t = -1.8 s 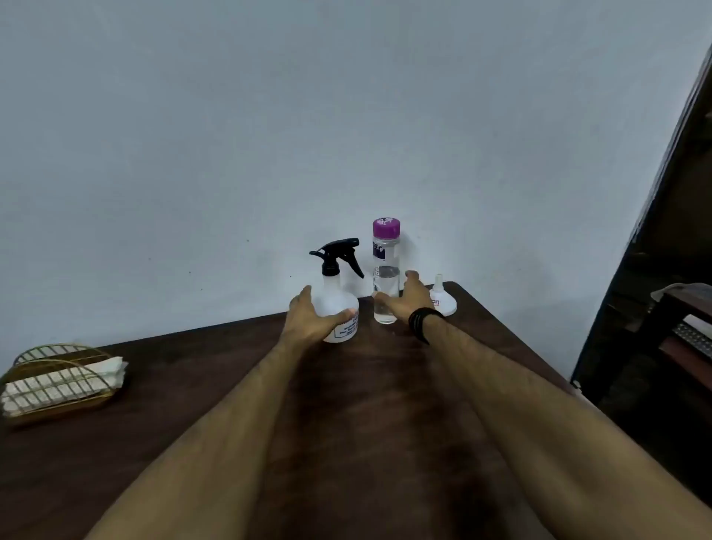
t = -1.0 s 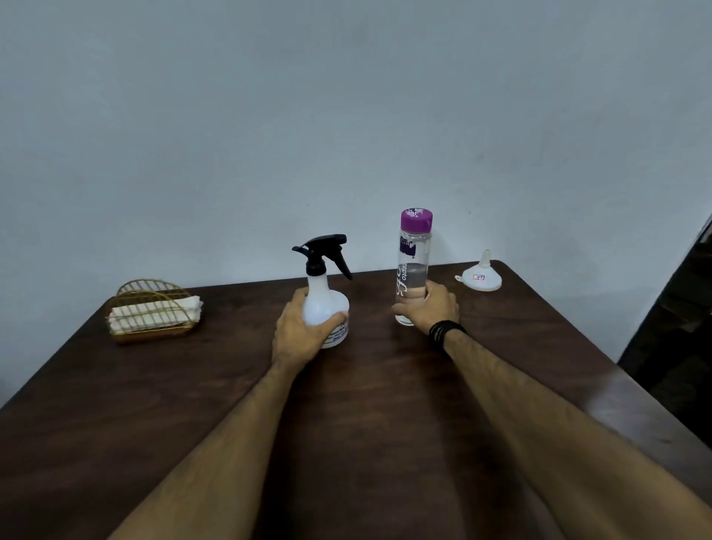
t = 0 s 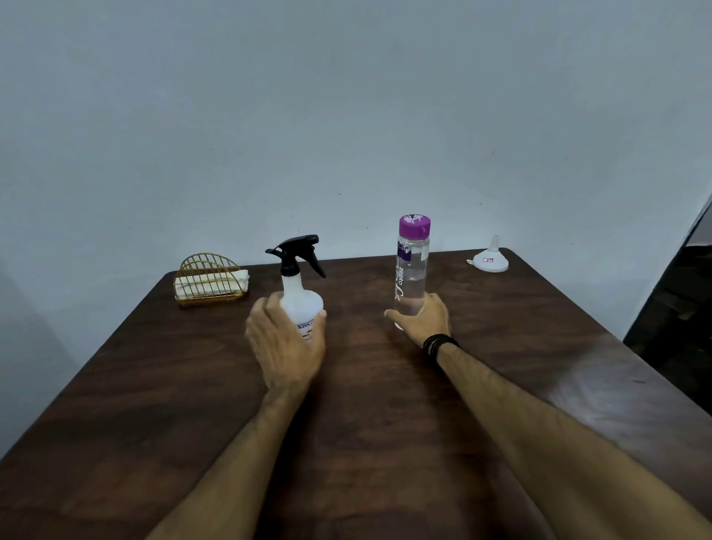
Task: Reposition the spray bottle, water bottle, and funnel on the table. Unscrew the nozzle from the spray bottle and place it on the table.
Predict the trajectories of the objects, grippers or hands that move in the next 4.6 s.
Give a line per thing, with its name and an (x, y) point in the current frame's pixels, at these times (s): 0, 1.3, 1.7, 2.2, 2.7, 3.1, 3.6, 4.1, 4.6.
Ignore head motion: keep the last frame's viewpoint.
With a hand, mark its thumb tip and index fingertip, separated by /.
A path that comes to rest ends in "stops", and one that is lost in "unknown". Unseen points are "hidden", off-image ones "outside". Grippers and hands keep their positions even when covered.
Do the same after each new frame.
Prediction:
white plastic spray bottle: (300, 311) (300, 311) (300, 311) (300, 311) (300, 311) (300, 311) (331, 326) (339, 329) (344, 329)
black spray nozzle with tube: (295, 249) (295, 249) (295, 249) (295, 249) (295, 249) (295, 249) (335, 259) (344, 257) (348, 254)
white plastic funnel: (491, 258) (490, 254) (479, 265) (463, 302) (452, 337) stops
left hand: (322, 314)/(278, 296) (425, 331)/(376, 297) (425, 331)/(377, 297) (420, 333)/(376, 302) (386, 334)/(369, 312) (301, 271)/(265, 271) (331, 277)/(342, 272) (344, 276)/(342, 272) (349, 273)/(332, 264)
right hand: (383, 311)/(401, 305) (470, 256)/(508, 246) (458, 271)/(483, 259) (445, 312)/(472, 294) (430, 339)/(447, 324) (376, 349)/(387, 326) (316, 324)/(339, 285) (330, 310)/(336, 293) (335, 305)/(339, 301)

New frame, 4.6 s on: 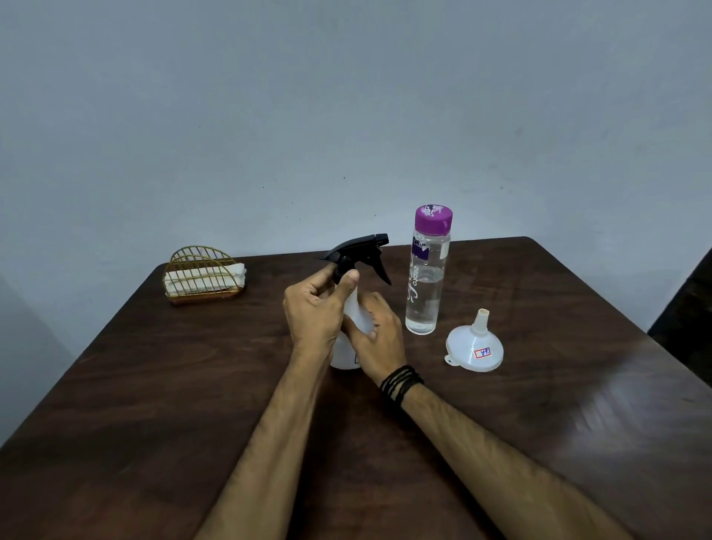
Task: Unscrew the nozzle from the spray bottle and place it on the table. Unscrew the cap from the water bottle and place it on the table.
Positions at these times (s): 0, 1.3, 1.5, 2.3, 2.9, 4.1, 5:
black spray nozzle with tube: (355, 251) (340, 252) (335, 255) (220, 112) (252, 312) (263, 333) (263, 333)
clear water bottle: (426, 282) (426, 282) (426, 282) (426, 282) (426, 282) (421, 293) (422, 298)
purple bottle cap: (433, 219) (433, 219) (433, 219) (433, 219) (433, 219) (431, 233) (431, 235)
left hand: (355, 273)/(336, 261) (337, 279)/(346, 271) (351, 286)/(328, 278) (258, 138)/(267, 141) (257, 318)/(255, 335) (454, 241)/(436, 204) (470, 236)/(417, 203)
right hand: (340, 310)/(344, 304) (326, 318)/(337, 305) (328, 318)/(339, 300) (325, 324)/(340, 302) (325, 322)/(340, 302) (395, 310)/(415, 295) (395, 312)/(418, 294)

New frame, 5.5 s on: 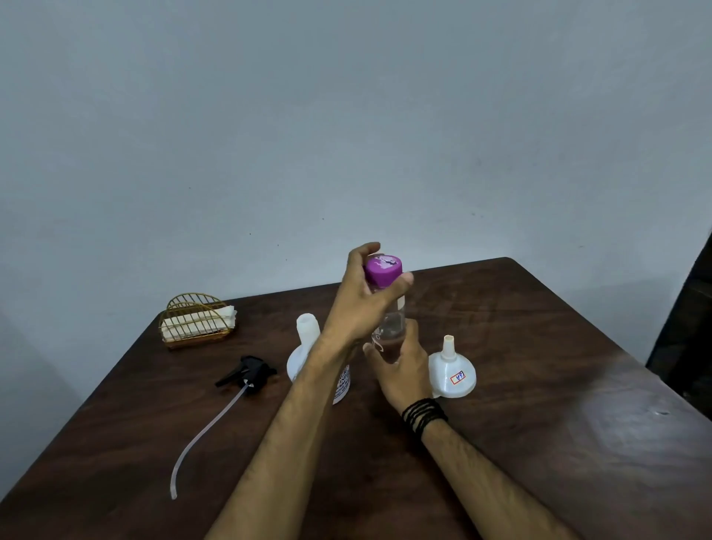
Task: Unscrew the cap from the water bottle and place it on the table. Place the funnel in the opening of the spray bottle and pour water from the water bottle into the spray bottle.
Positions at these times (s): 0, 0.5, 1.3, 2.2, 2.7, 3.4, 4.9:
purple bottle cap: (383, 269) (386, 271) (372, 240) (271, 405) (262, 408) (247, 413) (247, 413)
white plastic funnel: (452, 373) (452, 373) (452, 373) (452, 373) (452, 373) (362, 379) (301, 290)
left hand: (409, 280)/(378, 245) (419, 287)/(382, 247) (399, 237)/(368, 222) (295, 401)/(263, 384) (311, 349)/(279, 331) (324, 359)/(303, 336) (307, 343)/(300, 323)
right hand: (365, 344)/(386, 324) (365, 346)/(389, 330) (364, 348)/(383, 338) (362, 338)/(395, 323) (424, 342)/(430, 334) (370, 382)/(389, 377) (284, 322)/(291, 307)

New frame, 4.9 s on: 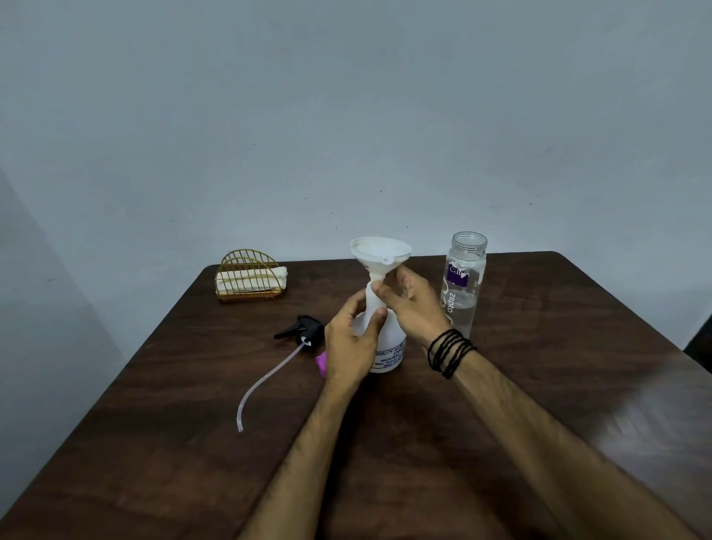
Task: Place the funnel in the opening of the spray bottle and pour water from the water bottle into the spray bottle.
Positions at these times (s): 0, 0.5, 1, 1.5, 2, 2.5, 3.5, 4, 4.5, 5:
white plastic spray bottle: (379, 335) (383, 336) (394, 335) stops
clear water bottle: (462, 289) (462, 289) (458, 298) (464, 242) (480, 244) (485, 235) (491, 228) (494, 222) (497, 219) (496, 216)
left hand: (381, 306)/(373, 288) (385, 295)/(377, 282) (395, 282)/(393, 277) (394, 285)/(400, 285) (395, 283)/(401, 282) stops
right hand: (369, 282)/(369, 270) (423, 289)/(451, 266) (429, 288)/(462, 259) (463, 264)/(455, 222) (463, 256)/(440, 219) (469, 253)/(439, 217) (475, 245)/(444, 212) (480, 242)/(446, 207) (484, 238)/(449, 204) (483, 233)/(448, 202)

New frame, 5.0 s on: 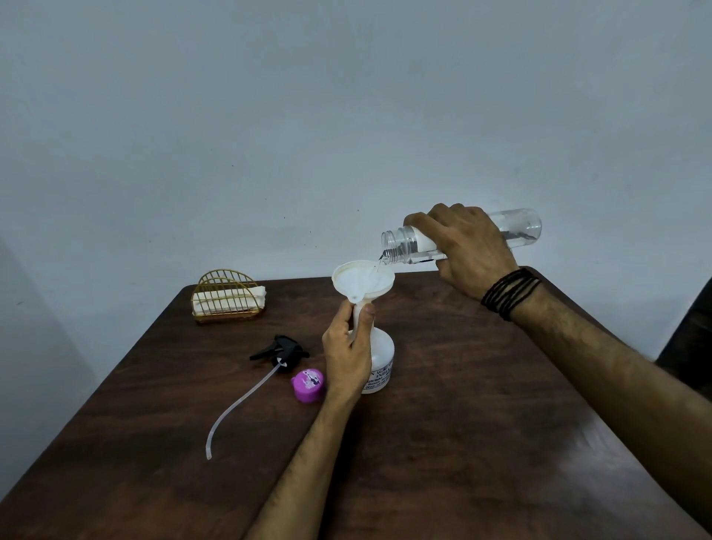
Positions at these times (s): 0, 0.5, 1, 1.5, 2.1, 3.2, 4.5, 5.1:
clear water bottle: (462, 236) (462, 233) (461, 227) (458, 221) (452, 209) (437, 225) (475, 300) (475, 300)
white plastic funnel: (363, 281) (363, 281) (363, 281) (363, 282) (363, 282) (363, 282) (360, 282) (391, 226)
left hand: (366, 304)/(369, 299) (366, 303)/(370, 299) (365, 304)/(369, 300) (366, 304)/(371, 302) (366, 305)/(372, 302) (367, 304)/(373, 302) (370, 305)/(372, 300) (391, 252)/(393, 269)
right hand: (450, 252)/(416, 223) (450, 247)/(415, 223) (450, 240)/(414, 219) (452, 236)/(410, 214) (451, 222)/(403, 211) (433, 243)/(391, 223) (453, 297)/(500, 265) (449, 303)/(505, 274)

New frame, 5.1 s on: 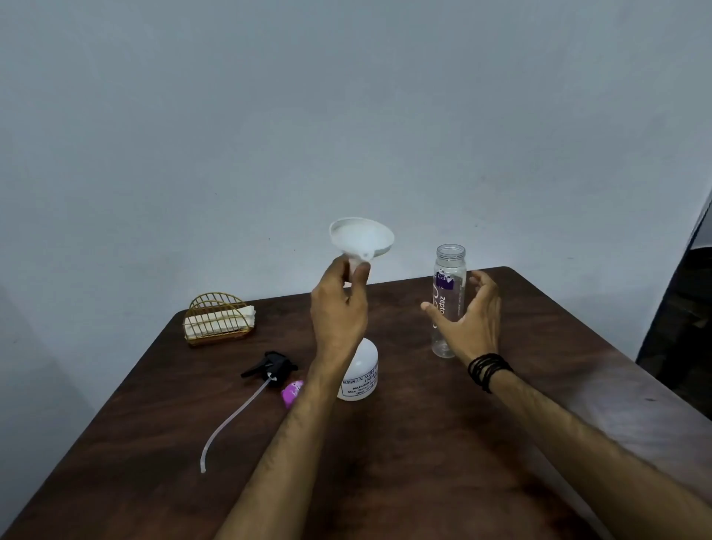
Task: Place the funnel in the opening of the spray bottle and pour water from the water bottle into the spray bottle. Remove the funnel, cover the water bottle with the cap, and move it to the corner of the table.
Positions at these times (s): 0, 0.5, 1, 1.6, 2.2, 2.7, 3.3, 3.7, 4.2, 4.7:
clear water bottle: (447, 302) (475, 302) (489, 306) (442, 333) (421, 338) (420, 341) (421, 344) (424, 346) (423, 346) (439, 343)
purple bottle cap: (293, 394) (293, 394) (293, 394) (294, 377) (296, 358) (421, 282) (427, 288) (428, 289) (428, 292) (443, 287)
white plastic funnel: (360, 239) (430, 303) (440, 344) (433, 345) stops
left hand: (361, 263)/(364, 279) (408, 308)/(400, 293) (438, 331)/(419, 321) (336, 356)/(329, 343) (307, 352)/(288, 338) (440, 287)/(422, 260) (446, 314)/(454, 270) (407, 284)/(390, 253) (408, 278)/(389, 259) (443, 290)/(425, 264)
right hand: (424, 307)/(473, 275) (455, 312)/(481, 289) (468, 317)/(489, 288) (423, 347)/(444, 333) (399, 352)/(420, 339) (401, 353)/(422, 339) (402, 354)/(422, 338) (402, 353)/(426, 338) (403, 355)/(426, 344) (418, 352)/(435, 334)

